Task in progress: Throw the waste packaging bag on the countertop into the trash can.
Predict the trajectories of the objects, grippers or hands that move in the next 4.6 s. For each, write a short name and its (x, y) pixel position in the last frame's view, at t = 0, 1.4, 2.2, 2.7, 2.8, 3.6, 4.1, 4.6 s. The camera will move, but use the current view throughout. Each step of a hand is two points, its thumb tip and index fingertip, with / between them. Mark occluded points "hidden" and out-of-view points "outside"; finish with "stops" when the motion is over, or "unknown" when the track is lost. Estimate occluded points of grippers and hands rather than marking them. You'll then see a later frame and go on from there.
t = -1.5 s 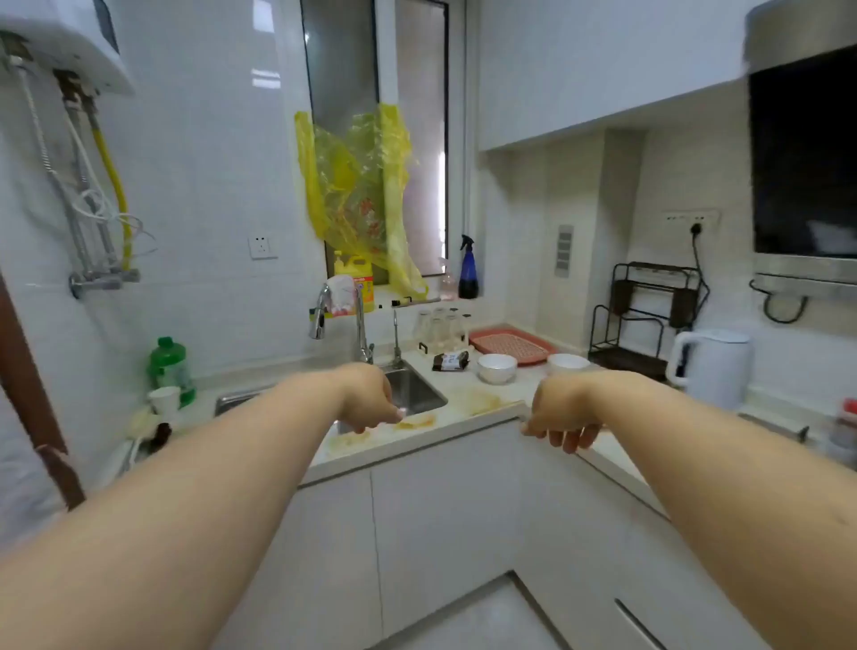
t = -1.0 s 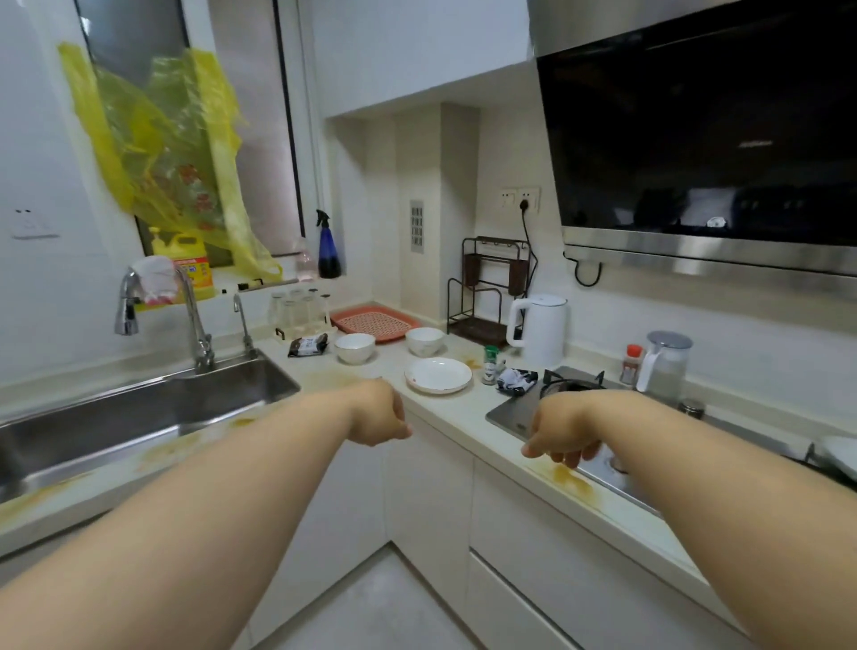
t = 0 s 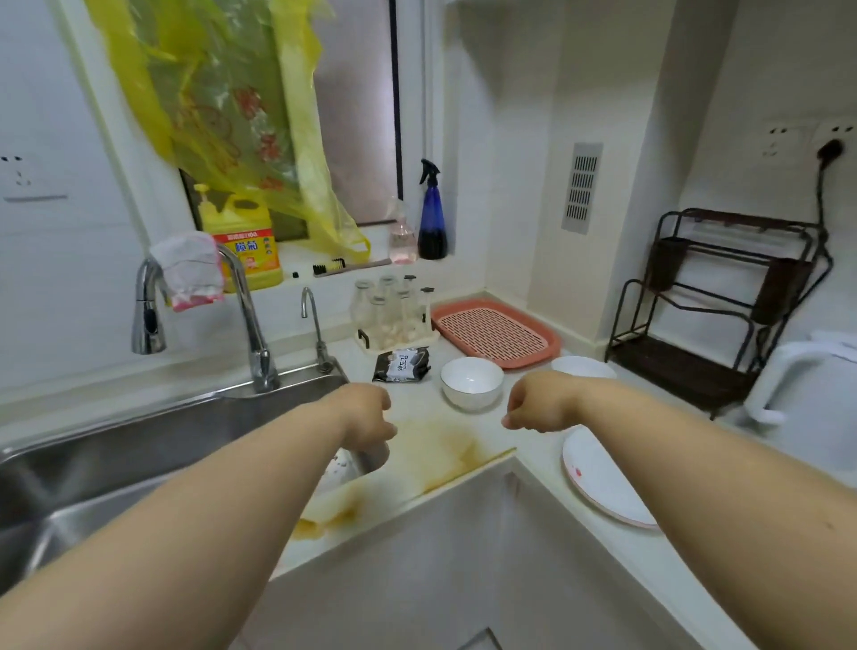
black and white snack wrapper: (402, 365) (421, 335) (647, 356) (670, 400) (670, 404) (662, 386) (517, 491) outside
black and silver snack wrapper: (777, 504) (777, 504) (777, 504) (778, 506) (771, 504) (808, 390) (606, 450) outside
left hand: (395, 423)/(387, 400) (412, 334)/(407, 337) (630, 353)/(630, 348) (657, 388)/(647, 390) (656, 393)/(643, 395) (645, 377)/(630, 378) (483, 505)/(471, 499) outside
right hand: (501, 421)/(518, 422) (437, 331)/(436, 322) (769, 394)/(770, 405) (778, 513)/(789, 508) (771, 513)/(799, 501) (845, 415)/(853, 391) (642, 476)/(618, 457) outside

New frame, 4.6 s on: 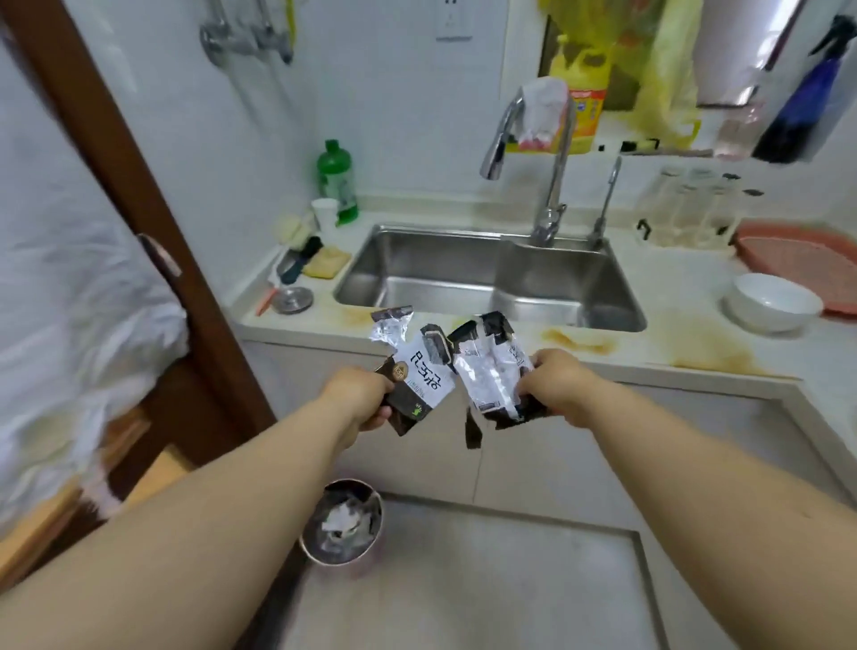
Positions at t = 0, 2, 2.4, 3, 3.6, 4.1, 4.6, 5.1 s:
black and white snack wrapper: (418, 374) (329, 515) (329, 515) hidden hidden hidden hidden hidden
right hand: (524, 397)/(518, 384) (376, 468)/(375, 467) (453, 390)/(455, 392) outside unknown

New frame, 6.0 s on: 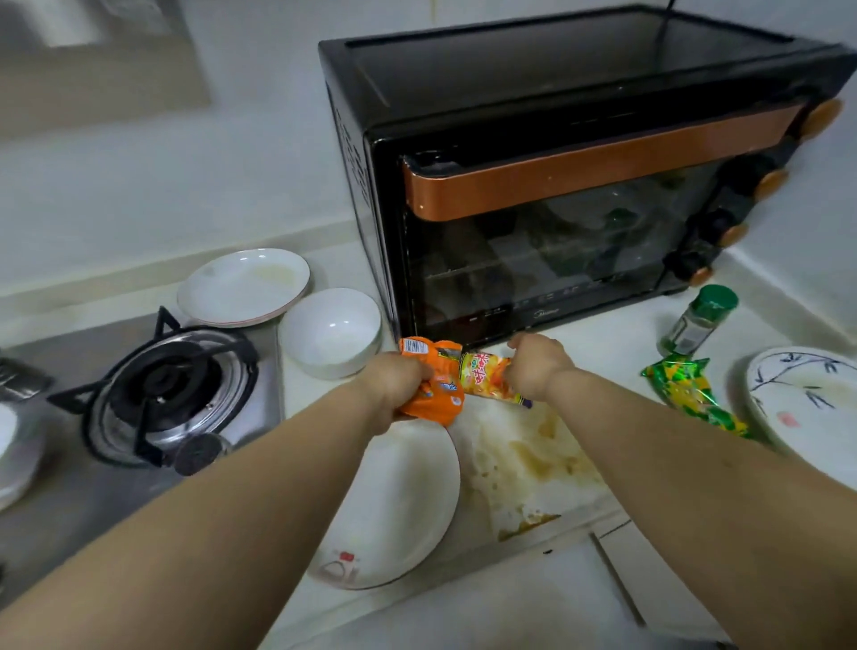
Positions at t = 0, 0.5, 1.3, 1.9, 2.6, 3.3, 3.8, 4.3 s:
orange snack wrapper: (434, 381) (431, 381) outside hidden hidden hidden hidden hidden
yellow and purple snack wrapper: (490, 377) (493, 382) (169, 546) hidden hidden hidden hidden hidden
left hand: (432, 367)/(412, 359) (426, 369)/(411, 362) outside/(19, 642) unknown
right hand: (510, 370)/(512, 345) (501, 376)/(508, 375) (204, 522)/(182, 526) unknown

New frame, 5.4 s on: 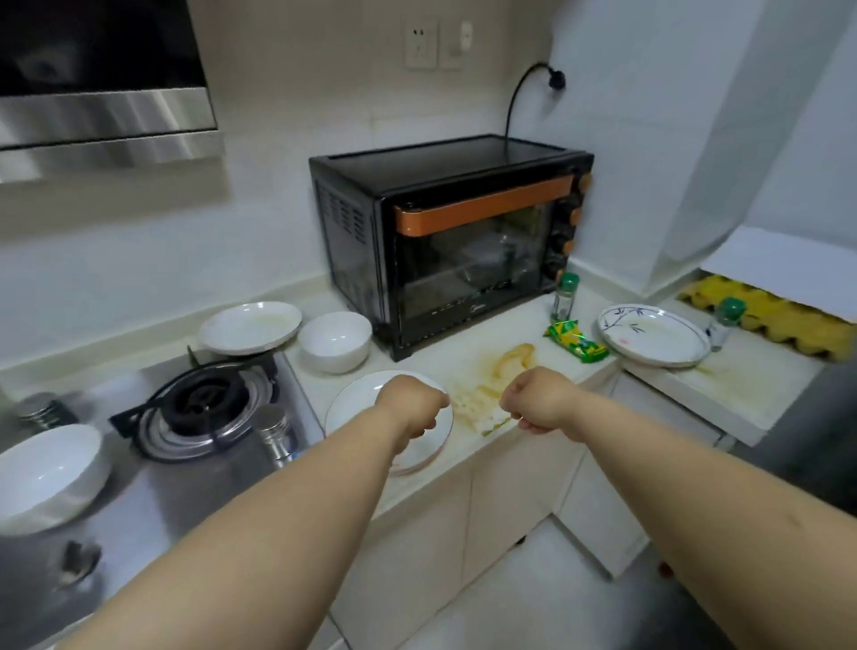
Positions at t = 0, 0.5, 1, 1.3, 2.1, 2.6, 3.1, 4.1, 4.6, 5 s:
green snack wrapper: (576, 340) (576, 340) (579, 335) (572, 334) (352, 362) outside hidden hidden hidden hidden
right hand: (507, 405)/(502, 407) (605, 361)/(607, 352) (585, 348)/(593, 349) (587, 346)/(588, 338) (377, 353)/(372, 362) outside unknown

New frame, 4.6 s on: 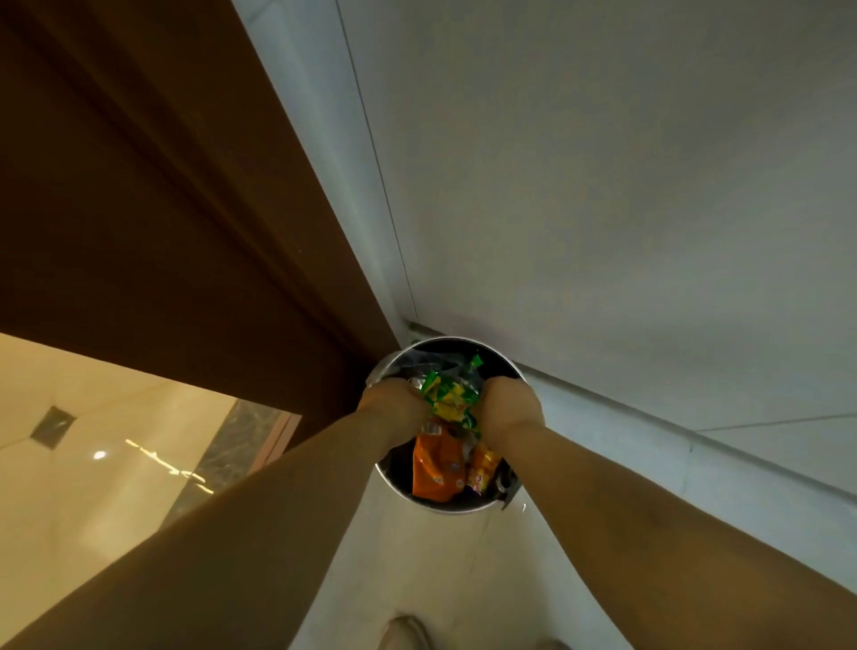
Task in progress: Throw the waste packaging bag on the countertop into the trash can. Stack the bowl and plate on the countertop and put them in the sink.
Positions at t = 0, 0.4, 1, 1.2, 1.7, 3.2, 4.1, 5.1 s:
green snack wrapper: (451, 391) (466, 407) (466, 407) (466, 407) hidden hidden hidden hidden
right hand: (482, 406)/(485, 404) (524, 386)/(517, 392) unknown

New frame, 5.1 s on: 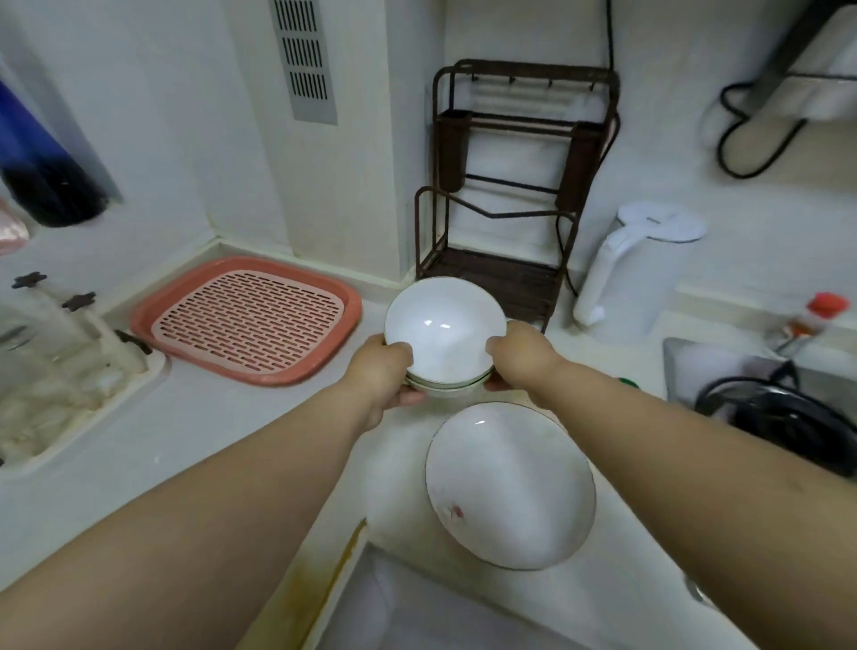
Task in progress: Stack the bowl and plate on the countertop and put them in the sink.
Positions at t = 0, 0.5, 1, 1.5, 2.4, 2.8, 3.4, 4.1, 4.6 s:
white bowl: (446, 330) (678, 485) (712, 623) (687, 583) hidden hidden hidden hidden outside
white bowl: (446, 383) (665, 561) outside outside hidden hidden hidden hidden hidden
left hand: (409, 357)/(410, 336) (623, 511)/(624, 498) outside/(661, 646) (629, 560)/(565, 544) unknown
right hand: (494, 348)/(480, 349) (753, 522)/(730, 521) outside/(751, 644) (749, 577)/(735, 606) outside outside outside outside outside

